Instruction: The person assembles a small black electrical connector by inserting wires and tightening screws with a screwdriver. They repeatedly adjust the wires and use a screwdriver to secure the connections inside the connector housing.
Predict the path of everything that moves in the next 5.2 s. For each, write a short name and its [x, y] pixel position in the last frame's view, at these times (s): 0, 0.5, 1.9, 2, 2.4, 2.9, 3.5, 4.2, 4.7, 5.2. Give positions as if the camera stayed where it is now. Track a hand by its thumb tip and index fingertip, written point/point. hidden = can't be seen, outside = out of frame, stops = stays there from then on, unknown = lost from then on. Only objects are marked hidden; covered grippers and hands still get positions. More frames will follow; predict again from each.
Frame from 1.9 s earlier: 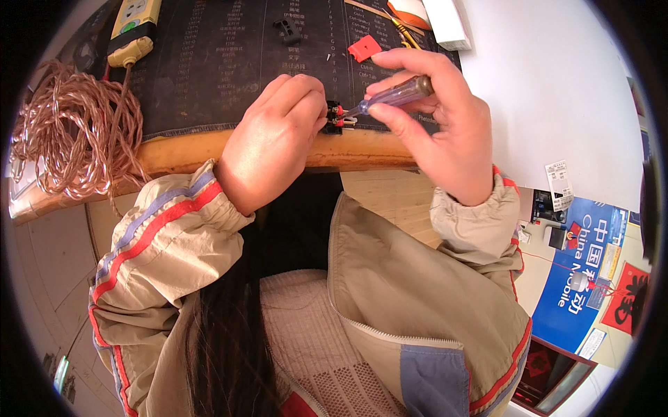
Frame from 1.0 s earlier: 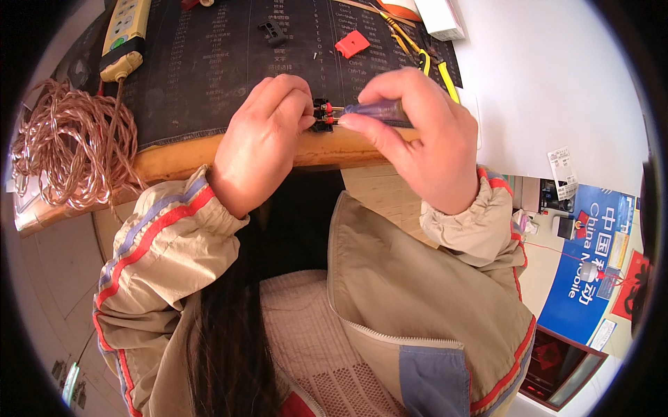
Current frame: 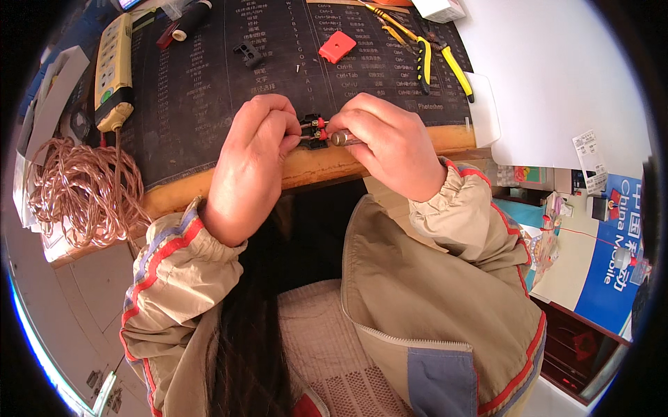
translucent blue screwdriver: [340, 137] [339, 140] [360, 113] [360, 113] [354, 114] [349, 116] [342, 121] [346, 130] [346, 116] [349, 134]
black two-prong plug body: [313, 130] [313, 132] [317, 130] [317, 130] [317, 130] [317, 129] [316, 132] [297, 132] [305, 129] [307, 131]
left hand: [288, 140]/[291, 131] [290, 144]/[294, 137] [300, 142]/[299, 137] [299, 142]/[299, 136] [299, 144]/[300, 135] [301, 143]/[301, 132] [307, 139]/[311, 119] [304, 137]/[302, 121] [307, 135]/[309, 119] [309, 144]/[309, 119]
right hand: [352, 140]/[339, 130] [342, 141]/[341, 132] [356, 127]/[347, 69] [354, 127]/[343, 70] [353, 126]/[335, 66] [344, 129]/[311, 76] [357, 123]/[312, 98] [353, 129]/[332, 131] [340, 131]/[330, 93] [350, 146]/[340, 121]

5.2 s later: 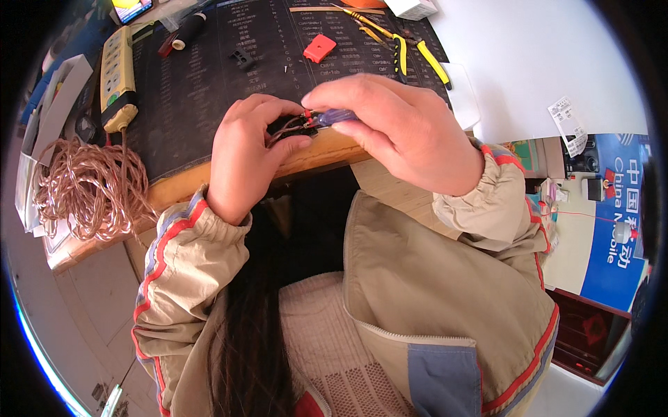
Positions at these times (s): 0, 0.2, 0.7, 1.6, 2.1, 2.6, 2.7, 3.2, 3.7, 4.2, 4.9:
translucent blue screwdriver: [332, 117] [356, 94] [353, 113] [345, 104] [343, 102] [373, 98] [375, 99] [376, 95] [372, 95] [374, 95] [361, 88]
right hand: [334, 129]/[323, 105] [352, 111]/[344, 82] [356, 119]/[342, 102] [339, 114]/[337, 95] [330, 117]/[338, 93] [362, 108]/[354, 101] [360, 109]/[354, 100] [363, 107]/[363, 103] [358, 108]/[359, 106] [360, 108]/[361, 106] [348, 102]/[348, 95]

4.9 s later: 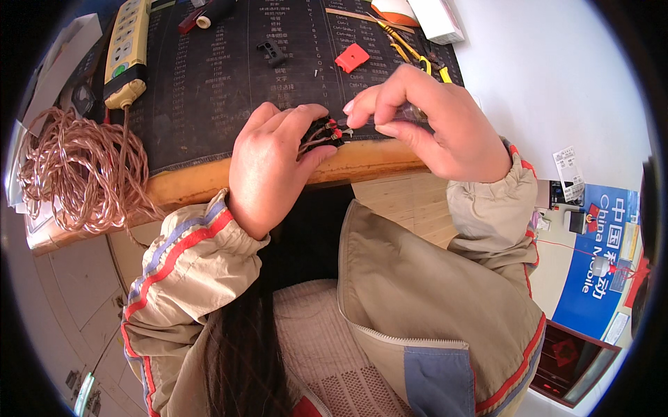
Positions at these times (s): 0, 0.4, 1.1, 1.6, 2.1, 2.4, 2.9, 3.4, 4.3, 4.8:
translucent blue screwdriver: [402, 114] [374, 105] [427, 84] stops
black two-prong plug body: [324, 133] [322, 132] [318, 134] [318, 134] [314, 138] [306, 134] [292, 138] [295, 142] [310, 140] [270, 123]
small black plastic plug insert: [272, 53] [272, 53] [272, 53] [259, 50] [340, 136] [332, 131] [323, 130] [325, 135] [334, 130] [306, 116]
left hand: [325, 152]/[321, 116] [324, 150]/[320, 116] [269, 88]/[271, 56] [272, 72]/[267, 38] [328, 155]/[333, 109] [324, 150]/[324, 109] [310, 153]/[307, 115] [310, 156]/[310, 118] [324, 156]/[320, 106] [290, 141]/[291, 83]
right hand: [383, 124]/[387, 119] [352, 122]/[365, 96] [400, 59]/[410, 41] [313, 78]/[313, 73] [324, 69]/[330, 64] [362, 105]/[362, 95] [329, 123]/[331, 115] [339, 135]/[342, 122] [347, 147]/[339, 113] [317, 140]/[318, 107]

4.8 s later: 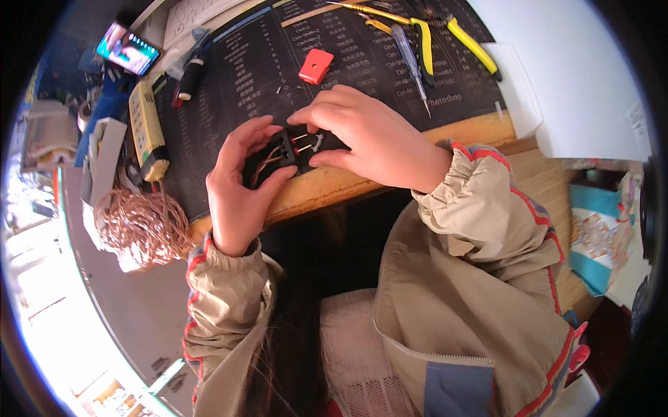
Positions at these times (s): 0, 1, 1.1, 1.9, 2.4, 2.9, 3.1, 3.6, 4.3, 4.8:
black two-prong plug body: [276, 155] [268, 164] [268, 164] [268, 165] [272, 165] [270, 165] [270, 164] [272, 169] [298, 154] [306, 148]
small black plastic plug insert: [287, 148] [274, 155] [274, 155] [276, 157] [278, 157] [280, 158] [280, 156] [283, 160] [298, 152] [341, 110]
left hand: [291, 170]/[268, 119] [278, 186]/[258, 141] [278, 186]/[259, 141] [287, 182]/[259, 145] [286, 185]/[263, 151] [292, 182]/[264, 146] [292, 182]/[265, 146] [294, 180]/[271, 146] [313, 166]/[272, 107] [317, 164]/[272, 103]
right hand: [317, 161]/[303, 131] [310, 154]/[312, 144] [310, 154]/[312, 143] [309, 150]/[311, 146] [314, 152]/[314, 147] [307, 151]/[313, 143] [307, 151]/[311, 145] [310, 155]/[312, 142] [315, 166]/[282, 134] [348, 133]/[317, 94]

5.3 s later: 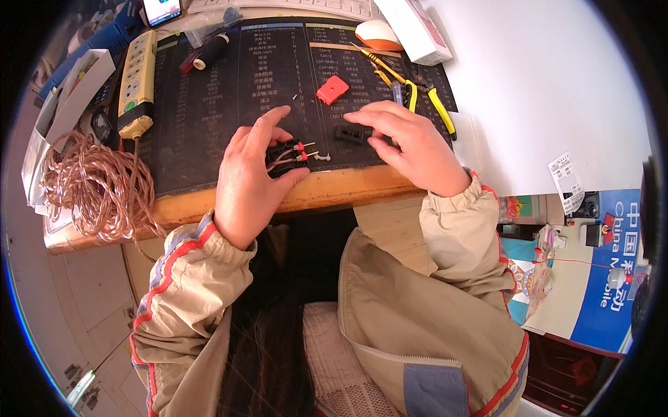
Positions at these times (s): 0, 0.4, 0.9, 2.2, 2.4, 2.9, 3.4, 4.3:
black two-prong plug body: [287, 156] [289, 157] [287, 156] [282, 159] [279, 163] [275, 167] [262, 166] [287, 161]
small black plastic plug insert: [352, 133] [349, 134] [344, 128] [316, 148] [298, 158] [294, 160] [295, 155] [286, 155]
left hand: [297, 174]/[289, 110] [298, 173]/[290, 109] [294, 174]/[292, 116] [276, 177]/[280, 132] [279, 182]/[270, 114] [275, 185]/[269, 127] [278, 180]/[266, 147] [279, 181]/[273, 133]
right hand: [372, 144]/[347, 118] [358, 151]/[341, 123] [338, 149]/[335, 115] [321, 172]/[316, 129] [303, 177]/[298, 140] [301, 178]/[294, 144] [303, 169]/[303, 133] [312, 194]/[315, 163]

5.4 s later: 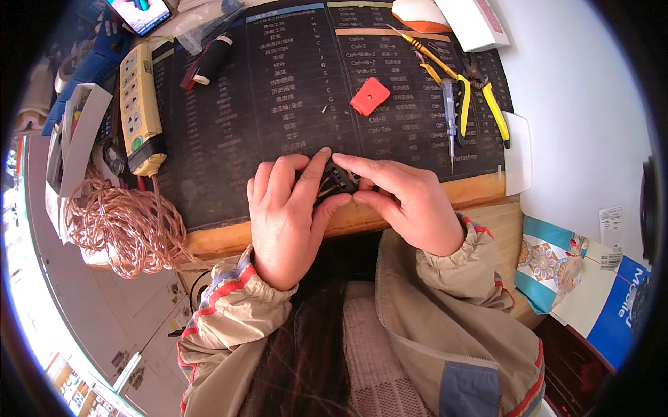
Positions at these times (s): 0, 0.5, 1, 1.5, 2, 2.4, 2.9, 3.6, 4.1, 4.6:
black two-prong plug body: [334, 182] [333, 186] [328, 187] [322, 189] [333, 192] [329, 194] [330, 193] [326, 186] [325, 185] [329, 189]
small black plastic plug insert: [341, 176] [341, 182] [327, 183] [321, 182] [335, 183] [331, 184] [332, 184] [329, 176] [328, 176] [330, 181]
left hand: [341, 198]/[325, 150] [337, 202]/[325, 156] [323, 206]/[314, 164] [328, 206]/[316, 171] [334, 215]/[316, 168] [327, 214]/[318, 172] [322, 213]/[313, 169] [321, 205]/[305, 160] [321, 202]/[309, 160] [328, 206]/[320, 171]
right hand: [358, 196]/[336, 154] [358, 193]/[340, 157] [349, 206]/[361, 190] [348, 204]/[359, 189] [340, 213]/[350, 174] [336, 220]/[349, 176] [339, 216]/[348, 172] [329, 216]/[353, 174] [331, 210]/[351, 179] [342, 208]/[350, 176]

